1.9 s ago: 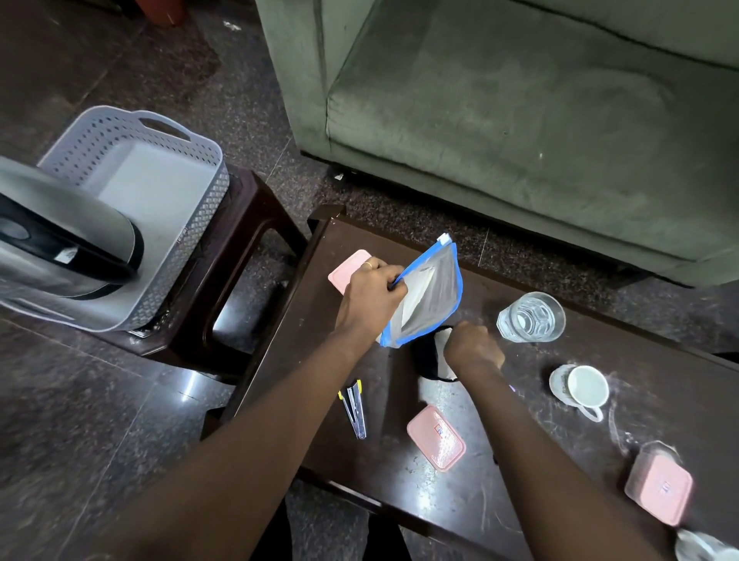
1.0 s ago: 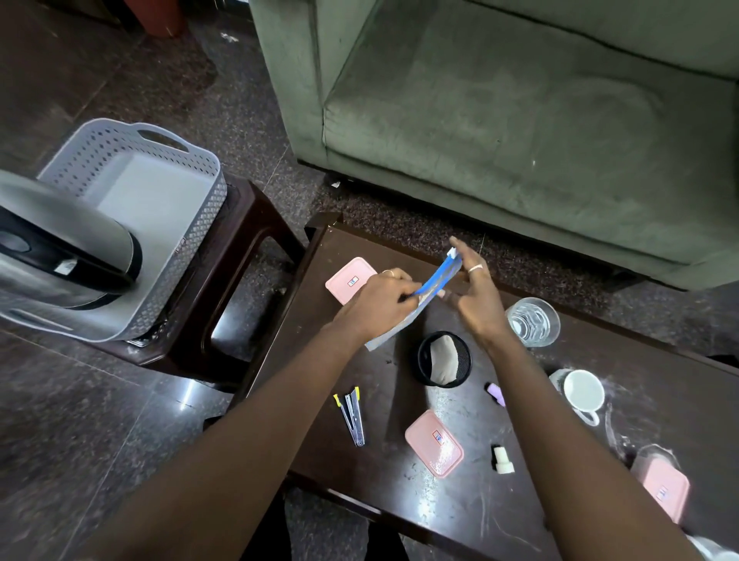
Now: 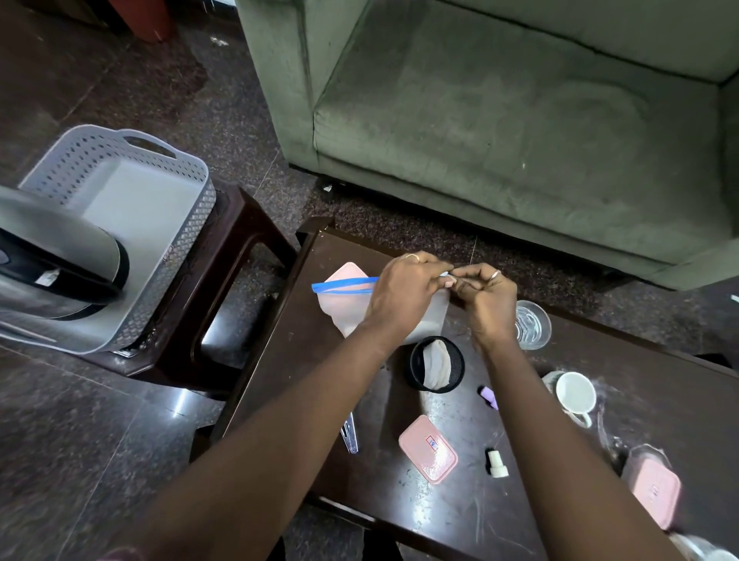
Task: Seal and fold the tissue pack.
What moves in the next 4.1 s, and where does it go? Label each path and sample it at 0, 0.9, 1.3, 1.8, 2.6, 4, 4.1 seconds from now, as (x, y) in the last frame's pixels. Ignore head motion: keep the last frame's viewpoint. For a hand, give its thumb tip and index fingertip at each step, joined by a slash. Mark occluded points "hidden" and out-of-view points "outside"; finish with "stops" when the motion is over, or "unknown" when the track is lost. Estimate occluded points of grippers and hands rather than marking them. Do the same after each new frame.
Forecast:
clear zip tissue pack: (360, 307) (356, 310) (352, 308) (400, 307) (411, 294) (391, 296) (395, 303)
left hand: (448, 278)/(449, 264) (431, 277)/(435, 275) (427, 284)/(432, 284) (392, 268)/(404, 267) (341, 264)/(356, 261) (351, 266)/(362, 270) (355, 276)/(346, 262)
right hand: (446, 286)/(451, 276) (443, 287)/(437, 283) (436, 300)/(439, 300) (450, 289)/(452, 289) (453, 285)/(454, 286) (444, 302)/(451, 284) (445, 302)/(448, 281)

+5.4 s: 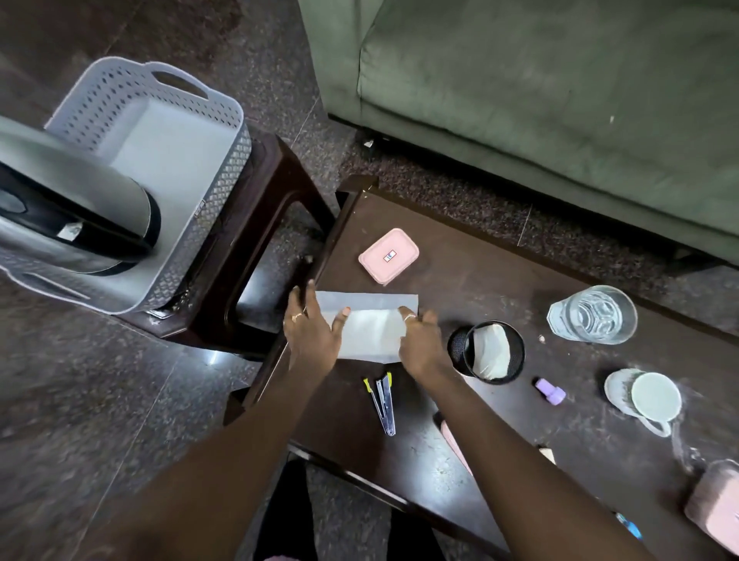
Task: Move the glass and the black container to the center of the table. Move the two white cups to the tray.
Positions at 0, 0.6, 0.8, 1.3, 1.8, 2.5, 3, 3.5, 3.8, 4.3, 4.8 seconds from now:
clear zip tissue pack: (367, 327) (348, 326) stops
folded white tissue: (491, 352) (588, 332) (626, 324) (736, 302) (659, 335) (647, 331) (658, 339) stops
round black container: (487, 353) (469, 338) (498, 323) (706, 302) (645, 329) (628, 323) (633, 339) stops
clear drinking glass: (593, 316) (593, 316) (593, 316) (632, 329) (599, 314) (597, 308) (589, 309) stops
white cup: (645, 397) (645, 397) (645, 397) (645, 397) (645, 397) (645, 397) (645, 397) (645, 397) (660, 396) (654, 413) (548, 359)
white cup: outside outside outside outside outside outside outside outside outside outside (594, 393)
left hand: (343, 308)/(309, 284) (441, 331)/(438, 297) (473, 325)/(477, 297) (669, 320)/(668, 266) (601, 348)/(606, 277) (599, 340)/(601, 272) (598, 348)/(583, 276) (627, 425)/(616, 374) (707, 430)/(613, 376) (672, 439)/(625, 391) (575, 382)/(529, 339)
right hand: (410, 339)/(401, 306) (468, 366)/(473, 316) (485, 349)/(505, 300) (696, 327)/outside (635, 354)/(679, 298) (617, 344)/(665, 299) (613, 386)/(708, 351) (675, 457)/(718, 439) outside outside (593, 401)/(603, 376)

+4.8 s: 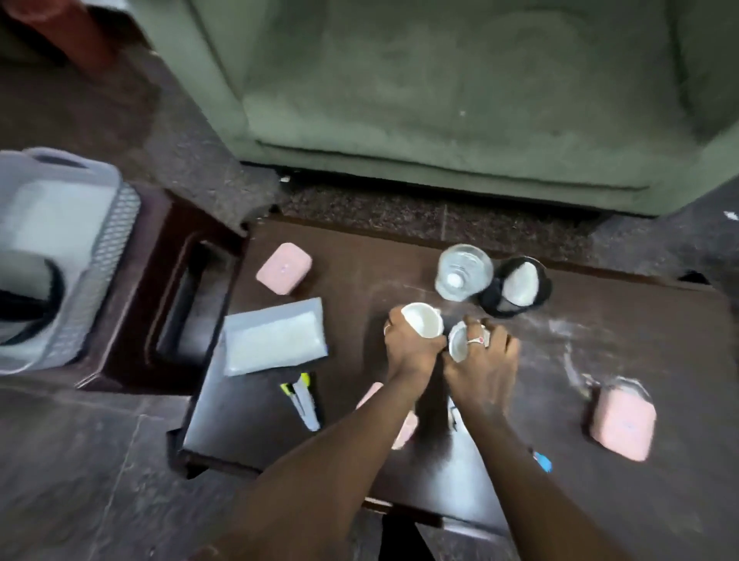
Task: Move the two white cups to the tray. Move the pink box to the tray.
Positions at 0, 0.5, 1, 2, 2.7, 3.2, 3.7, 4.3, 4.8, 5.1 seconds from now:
white cup: (421, 322) (98, 215) outside (2, 214) outside stops
white cup: (461, 340) (172, 223) (33, 189) stops
pink lidded box: (284, 268) (284, 268) (284, 268) (284, 268) (284, 268) (284, 268) (291, 260) (74, 173) (62, 214) (55, 215)
pink lidded box: (398, 426) (398, 426) (398, 426) (398, 426) (398, 426) (398, 426) (370, 410) (184, 208) (50, 178) (81, 195)
left hand: (446, 335)/(406, 309) (127, 225)/(83, 207) outside (6, 229)/outside (134, 197)/(139, 192) (303, 286)/(266, 248) (300, 278)/(267, 246) (91, 194)/(51, 176) (70, 219)/(39, 224) (63, 224)/(17, 224)
right hand: (457, 346)/(470, 324) (166, 245)/(171, 197) (29, 207)/(28, 173) (27, 204)/(22, 162) (141, 209)/(157, 198) (334, 339)/(356, 319) (366, 438)/(366, 382) (178, 242)/(203, 192) (48, 204)/(79, 172) (87, 215)/(97, 185)

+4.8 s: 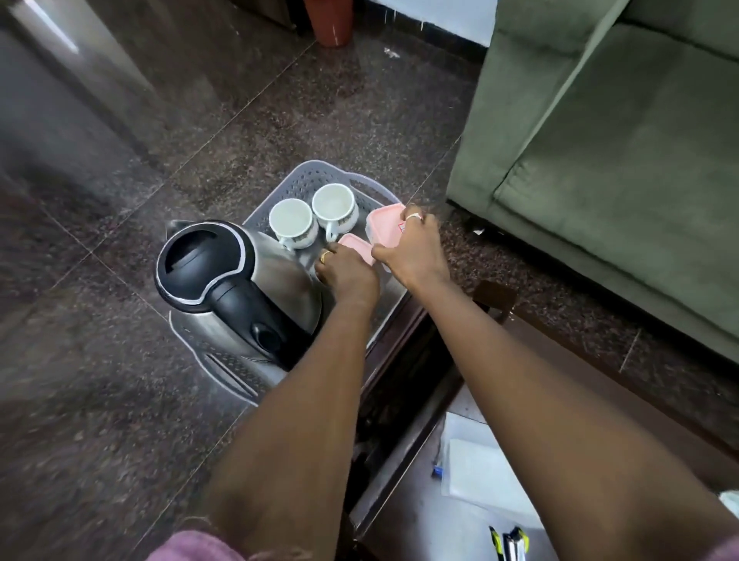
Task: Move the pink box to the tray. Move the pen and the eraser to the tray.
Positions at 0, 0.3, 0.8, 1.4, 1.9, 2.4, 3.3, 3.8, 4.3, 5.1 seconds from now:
pink lidded box: (356, 249) (343, 242) (345, 247) (335, 259) stops
pink lidded box: (386, 226) (381, 237) (381, 238) (389, 247) stops
pink lidded box: outside outside outside outside outside outside (642, 504) (375, 290) (353, 295) (363, 304)
left hand: (362, 258)/(328, 248) (346, 254)/(306, 237) (356, 266)/(313, 240) (494, 360)/(505, 321) outside outside (611, 476)/(611, 456) (347, 303)/(345, 290) (355, 311)/(350, 313) (499, 467)/(506, 429)
right hand: (370, 250)/(400, 221) (375, 257)/(394, 228) (377, 252)/(397, 231) (529, 385)/(541, 383) outside outside (637, 526)/(668, 473) (396, 283)/(403, 259) (384, 292)/(378, 286) (549, 478)/(552, 469)

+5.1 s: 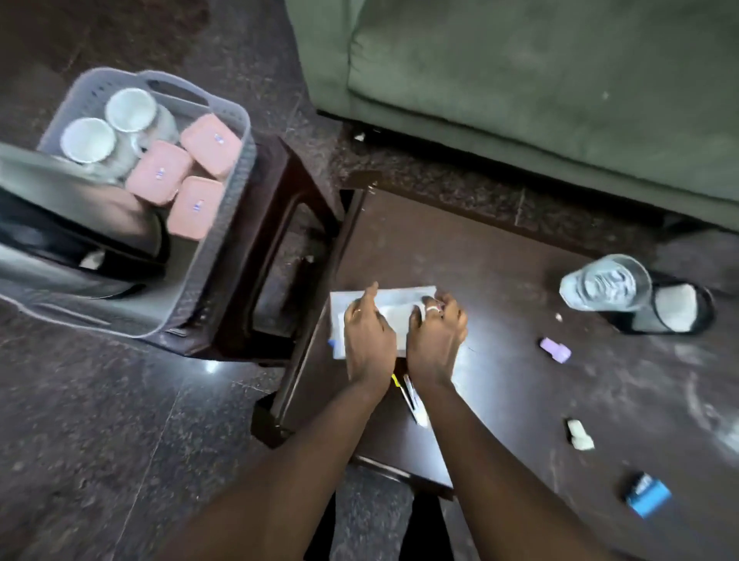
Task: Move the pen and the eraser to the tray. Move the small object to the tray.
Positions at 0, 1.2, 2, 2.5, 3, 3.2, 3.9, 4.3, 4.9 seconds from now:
bunch of yellow-tipped pens: (410, 399) (424, 364) (176, 194) (156, 237) (179, 274) (179, 271) (172, 273) stops
blue eraser: (648, 495) (635, 456) (230, 206) (162, 226) (182, 281) (187, 275) stops
small white stamp: (580, 435) (580, 435) (580, 435) (580, 435) (580, 435) (580, 435) (580, 435) (567, 416) (546, 386)
left hand: (370, 314)/(371, 282) (429, 390)/(421, 376) (174, 240)/(158, 206) (164, 262)/(165, 271) (165, 305)/(165, 298) (157, 297)/(160, 293) (461, 332)/(464, 314) (563, 369)/(579, 346) (524, 352)/(530, 336)
right hand: (420, 311)/(424, 305) (623, 468)/(638, 461) (224, 214)/(226, 172) (169, 239)/(158, 216) (183, 267)/(187, 261) (195, 258)/(203, 257) (488, 340)/(492, 326) (574, 415)/(575, 400) (547, 393)/(540, 376)

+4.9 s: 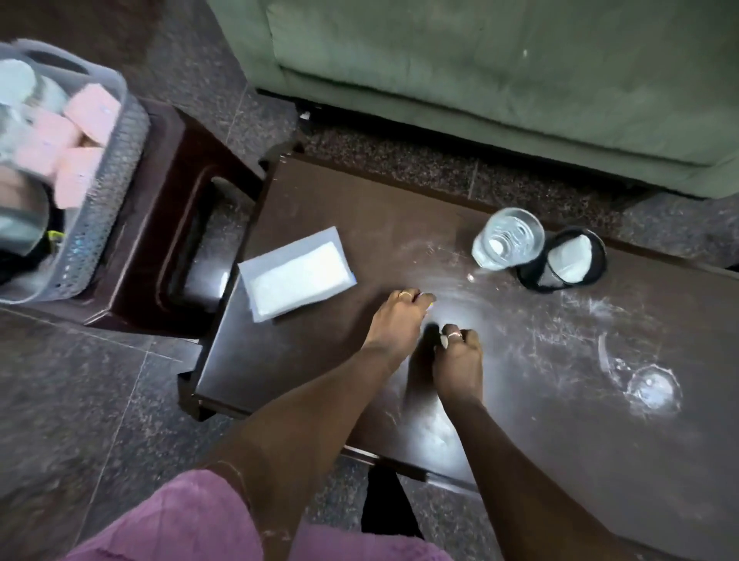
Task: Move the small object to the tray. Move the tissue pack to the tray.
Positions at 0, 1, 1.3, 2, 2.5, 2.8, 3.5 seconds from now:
clear zip tissue pack: (297, 275) (297, 275) (297, 275) (286, 275) (246, 225) (85, 134) (54, 134)
small white stamp: (443, 340) (36, 224) (16, 208) (16, 208) (16, 208) (16, 208) hidden
left hand: (420, 307)/(429, 292) (26, 258)/(41, 254) (29, 243)/(41, 235) (258, 285)/(234, 283) (208, 238)/(207, 247) (67, 183)/(61, 188) (46, 177)/(68, 193)
right hand: (447, 347)/(443, 332) (48, 224)/(57, 211) (56, 226)/(70, 205) (333, 277)/(360, 260) (297, 214)/(309, 211) (166, 107)/(183, 95) (93, 117)/(107, 88)

